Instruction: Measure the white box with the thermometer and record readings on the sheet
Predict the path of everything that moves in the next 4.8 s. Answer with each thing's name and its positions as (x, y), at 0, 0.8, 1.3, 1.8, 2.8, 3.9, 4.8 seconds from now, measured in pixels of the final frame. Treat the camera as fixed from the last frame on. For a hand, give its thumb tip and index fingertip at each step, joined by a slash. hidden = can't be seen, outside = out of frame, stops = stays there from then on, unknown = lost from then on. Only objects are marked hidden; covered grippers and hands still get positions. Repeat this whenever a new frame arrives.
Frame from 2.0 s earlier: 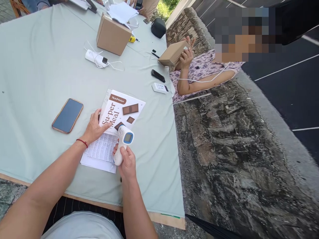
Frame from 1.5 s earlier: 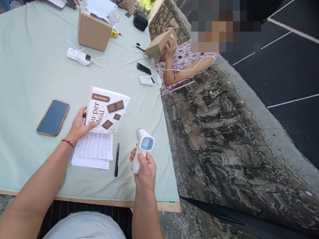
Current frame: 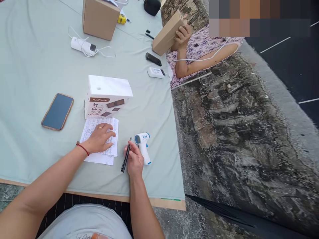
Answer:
white Super Meal box: (108, 97) (108, 97) (108, 97) (108, 97) (108, 97) (108, 97) (112, 104)
black pen: (126, 155) (138, 158) (133, 157) (132, 158) (133, 157) (134, 158) (121, 151)
right hand: (129, 149)/(127, 142) (122, 149)/(122, 149) (118, 149)/(117, 150) (117, 150)/(117, 151) (118, 150)/(117, 151) (119, 150)/(118, 151) (136, 148)/(139, 140)

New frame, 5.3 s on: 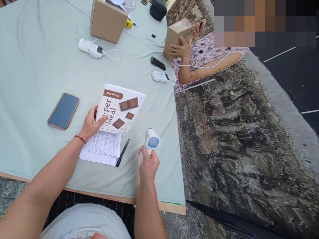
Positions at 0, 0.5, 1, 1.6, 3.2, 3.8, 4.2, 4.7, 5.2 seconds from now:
white Super Meal box: (119, 110) (119, 110) (119, 110) (118, 109) (114, 97) stops
white and blue infrared thermometer: (151, 144) (123, 138) (133, 142) (146, 147) stops
black pen: (123, 153) (123, 153) (123, 153) (123, 153) hidden (135, 160) stops
right hand: (142, 148)/(139, 148) (120, 142)/(116, 141) unknown

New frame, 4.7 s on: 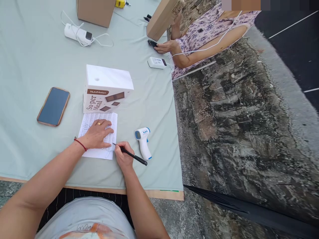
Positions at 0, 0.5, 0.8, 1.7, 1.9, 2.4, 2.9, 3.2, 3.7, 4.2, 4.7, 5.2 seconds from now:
white Super Meal box: (107, 89) (107, 89) (107, 89) (107, 89) (107, 89) (107, 89) (107, 91) (108, 92) (112, 103) stops
white and blue infrared thermometer: (143, 141) (143, 141) (143, 141) (143, 141) (143, 141) (143, 141) (143, 141) (142, 139) (132, 135) (118, 132) (117, 133) (126, 139)
black pen: (131, 154) (131, 154) (132, 154) (132, 154) (132, 154) (125, 149) (122, 150) stops
left hand: (109, 143)/(111, 134) (109, 144)/(111, 134) (108, 143)/(110, 134) (109, 143)/(111, 134) (108, 143)/(111, 134) (98, 116)/(97, 113) unknown
right hand: (117, 146)/(117, 149) (117, 147)/(117, 149) (118, 146)/(117, 149) (119, 146)/(118, 148) (119, 146)/(119, 149) (125, 143)/(126, 134) (128, 144)/(119, 136) (136, 142)/(145, 136) (130, 140)/(125, 139) (116, 138)/(112, 137) (115, 138)/(112, 138) (122, 144)/(121, 141)

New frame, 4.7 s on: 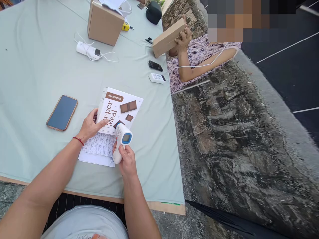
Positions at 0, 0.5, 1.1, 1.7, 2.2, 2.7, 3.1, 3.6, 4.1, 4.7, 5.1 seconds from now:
white Super Meal box: (118, 112) (118, 111) (116, 111) (111, 101) stops
white and blue infrared thermometer: (122, 140) (130, 147) (143, 150) (142, 147) (142, 145) (143, 149) stops
black pen: (124, 158) (124, 158) (124, 158) (124, 158) (124, 158) (128, 158) (139, 164) (135, 162) stops
left hand: (109, 120)/(103, 110) (109, 120)/(102, 110) (108, 119)/(102, 109) (103, 118)/(89, 99) (99, 115)/(89, 98) (114, 140)/(118, 138) (112, 153)/(115, 145) stops
right hand: (120, 145)/(116, 145) (126, 151)/(124, 149) (138, 154)/(134, 154) (137, 150)/(145, 148) (131, 151)/(132, 147) (131, 152)/(130, 145) (130, 153)/(124, 148) (120, 153)/(120, 155) stops

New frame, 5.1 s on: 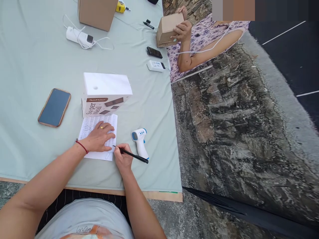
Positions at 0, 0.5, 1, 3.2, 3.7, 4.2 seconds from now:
white Super Meal box: (106, 95) (106, 95) (106, 95) (115, 108) stops
white and blue infrared thermometer: (140, 142) (140, 142) (140, 142) (129, 137) (119, 137) (119, 136)
black pen: (131, 154) (131, 154) (135, 156) (120, 150) stops
left hand: (110, 147)/(112, 140) (109, 147)/(112, 139) (109, 145)/(112, 138) (104, 114)/(98, 105) (105, 116)/(98, 104) (107, 119)/(99, 107)
right hand: (116, 147)/(117, 150) (116, 147)/(117, 151) (120, 147)/(121, 148) (126, 142)/(121, 136) (116, 142)/(112, 139) (116, 142)/(112, 138)

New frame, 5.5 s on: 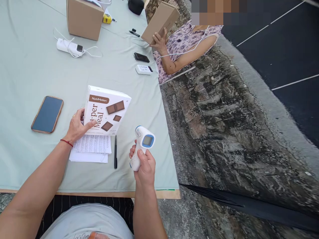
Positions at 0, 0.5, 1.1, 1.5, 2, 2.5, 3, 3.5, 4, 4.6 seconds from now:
white Super Meal box: (106, 111) (103, 105) (99, 98) stops
white and blue infrared thermometer: (143, 145) (134, 140) stops
black pen: (116, 152) (116, 152) (117, 152) (124, 153) (132, 159) (126, 159) stops
right hand: (138, 149)/(134, 146) (130, 144)/(137, 140) (114, 148)/(116, 142) (122, 148)/(125, 143) (116, 151)/(116, 151) (112, 151)/(111, 154) stops

